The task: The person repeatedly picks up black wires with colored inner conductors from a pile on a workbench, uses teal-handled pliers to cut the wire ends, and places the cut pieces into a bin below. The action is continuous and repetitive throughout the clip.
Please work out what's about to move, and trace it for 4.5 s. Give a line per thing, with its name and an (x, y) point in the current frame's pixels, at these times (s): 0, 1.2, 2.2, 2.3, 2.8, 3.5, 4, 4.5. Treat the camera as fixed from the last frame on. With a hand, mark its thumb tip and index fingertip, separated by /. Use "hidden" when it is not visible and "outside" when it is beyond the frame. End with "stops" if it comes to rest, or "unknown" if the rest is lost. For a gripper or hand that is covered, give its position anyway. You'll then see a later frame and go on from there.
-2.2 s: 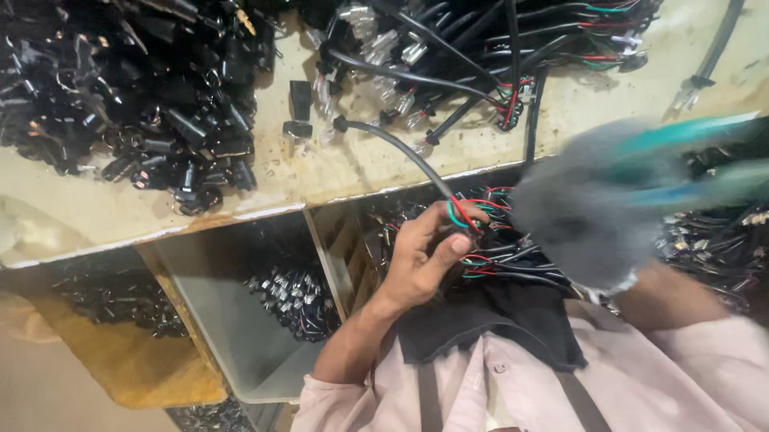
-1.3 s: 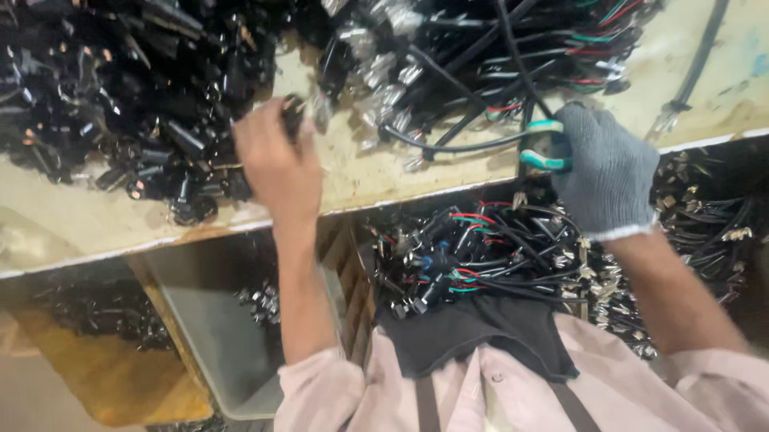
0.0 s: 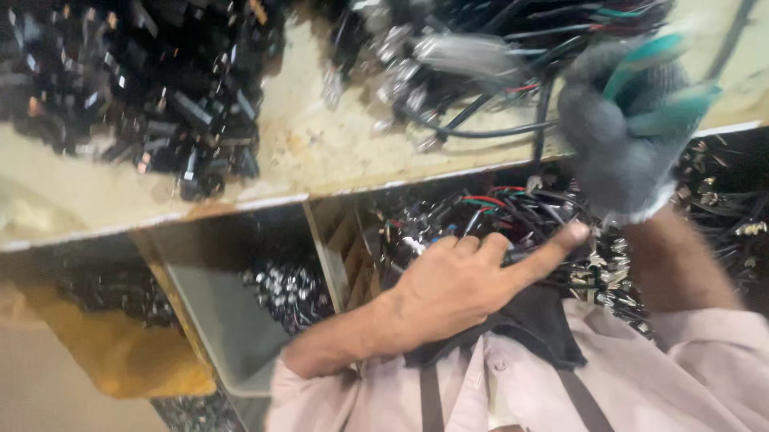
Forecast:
teal-handled pliers: (643, 96) (619, 108) (671, 145) (673, 136) (584, 134) (553, 125) (515, 286) (716, 214)
black cable with colored wires: hidden (514, 38) (471, 124) (534, 243) hidden hidden hidden hidden
black cable with colored wires: (487, 133) (487, 133) (487, 133) (487, 133) (489, 118) (496, 101) (469, 174) (431, 168)
black ignition switch barrel: hidden (321, 132) (481, 251) hidden hidden hidden hidden hidden
left hand: (487, 276)/(525, 226) (374, 134)/(338, 102) (512, 273)/(506, 211) (503, 281)/(540, 238) (201, 120)/(122, 100) (279, 70)/(257, 32) (489, 221)/(497, 194) (510, 240)/(506, 188)
right hand: (541, 130)/(552, 111) (562, 135)/(570, 128) (563, 197)/(565, 165) (573, 135)/(592, 105) (570, 146)/(586, 114) (572, 144)/(574, 107) (512, 242)/(502, 230) (596, 219)/(616, 212)

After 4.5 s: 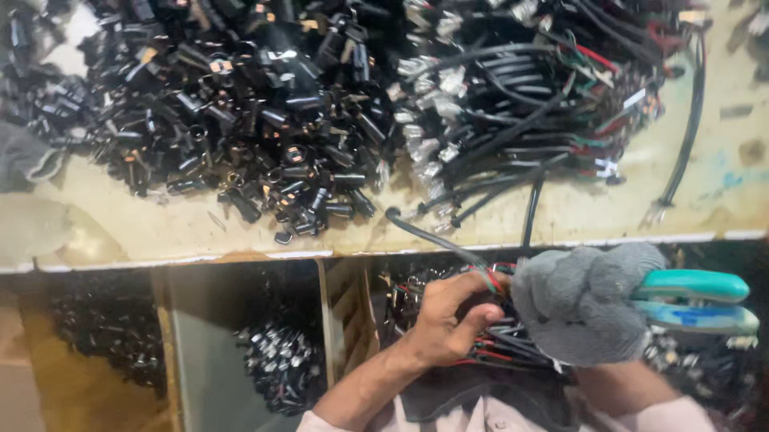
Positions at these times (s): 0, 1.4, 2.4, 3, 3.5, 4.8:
teal-handled pliers: (667, 300) (557, 228) (582, 250) (520, 328) (705, 302) (504, 333)
black cable with colored wires: hidden (493, 179) (521, 168) (451, 238) (433, 242) hidden
black cable with colored wires: hidden (536, 135) (536, 135) (536, 135) (536, 135) (492, 205)
black ignition switch barrel: hidden (407, 276) (460, 277) (480, 281) (482, 299) hidden
left hand: (509, 314)/(506, 269) (392, 254)/(402, 247) (472, 282)/(470, 254) (497, 279)/(503, 261) (499, 304)/(500, 282) (483, 286)/(495, 266)
right hand: (576, 296)/(594, 293) (555, 222)/(565, 199) (567, 243)/(580, 225) (526, 284)/(519, 271) (582, 291)/(581, 282) (519, 317)/(504, 291)

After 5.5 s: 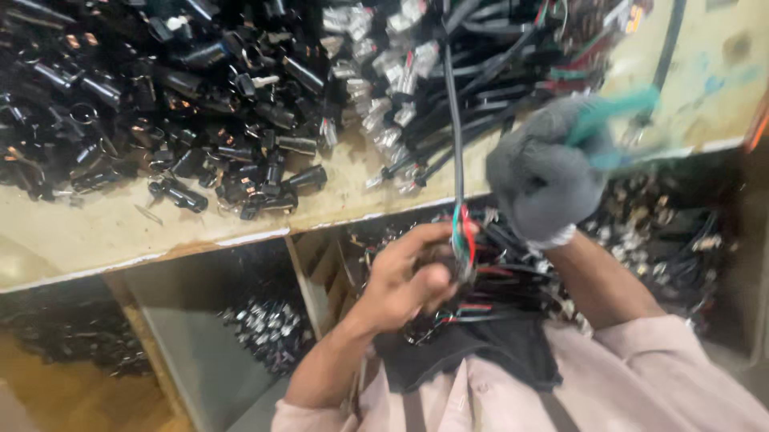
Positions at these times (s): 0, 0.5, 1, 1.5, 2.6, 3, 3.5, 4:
teal-handled pliers: (607, 132) (501, 167) (425, 193) (536, 157) (511, 234) (620, 179) (514, 164) (565, 170)
black cable with colored wires: (457, 144) (505, 275) hidden hidden hidden hidden hidden hidden
black cable with colored wires: hidden hidden (392, 165) (445, 134) (402, 174) (413, 198) hidden hidden
black ignition switch barrel: (442, 264) (417, 272) hidden hidden hidden hidden hidden hidden
black ignition switch barrel: hidden hidden hidden (398, 218) (442, 249) (453, 262) hidden hidden
black ignition switch barrel: hidden hidden hidden (281, 201) (281, 201) (281, 201) (265, 200) (408, 223)
left hand: (469, 279)/(481, 221) (434, 313)/(433, 272) (309, 185)/(297, 162) (384, 245)/(420, 183) (454, 245)/(457, 221) (483, 275)/(470, 212) (294, 206)/(290, 191) (407, 226)/(417, 200)
right hand: (461, 146)/(472, 127) (531, 26)/outside (447, 158)/(430, 110) (555, 171)/(540, 132) (463, 256)/(454, 239) (491, 241)/(485, 215) (540, 168)/(538, 148) (525, 167)/(529, 150)

